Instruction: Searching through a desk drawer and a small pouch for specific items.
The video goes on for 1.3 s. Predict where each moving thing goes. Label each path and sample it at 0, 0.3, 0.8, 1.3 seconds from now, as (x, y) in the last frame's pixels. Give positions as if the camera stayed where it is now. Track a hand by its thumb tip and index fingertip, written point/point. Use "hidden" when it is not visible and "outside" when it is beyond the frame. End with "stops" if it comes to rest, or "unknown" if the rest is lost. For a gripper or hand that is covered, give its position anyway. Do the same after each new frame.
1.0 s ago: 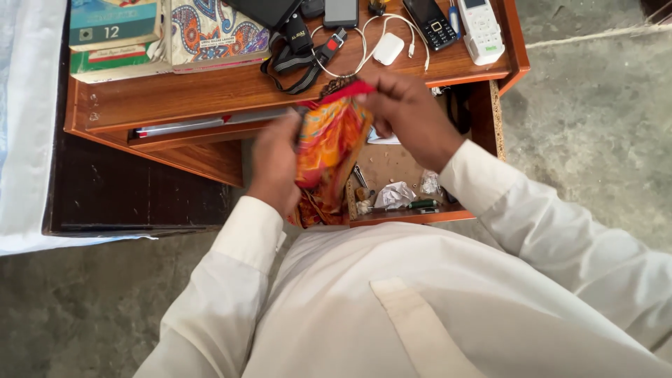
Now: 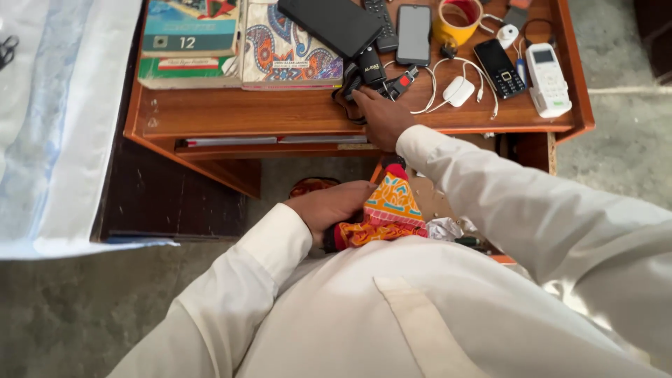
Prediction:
orange and red patterned cloth pouch: (386, 213) (369, 204) (365, 190) (364, 179)
black strap with red and grey buckle: (370, 92) (372, 94) (369, 53) (362, 45)
left hand: (384, 193)/(403, 201) (365, 181)/(380, 191) (360, 154)/(391, 181) (350, 138)/(383, 153)
right hand: (369, 126)/(356, 91) (373, 116)/(365, 105) (371, 58)/(373, 63) (380, 35)/(374, 33)

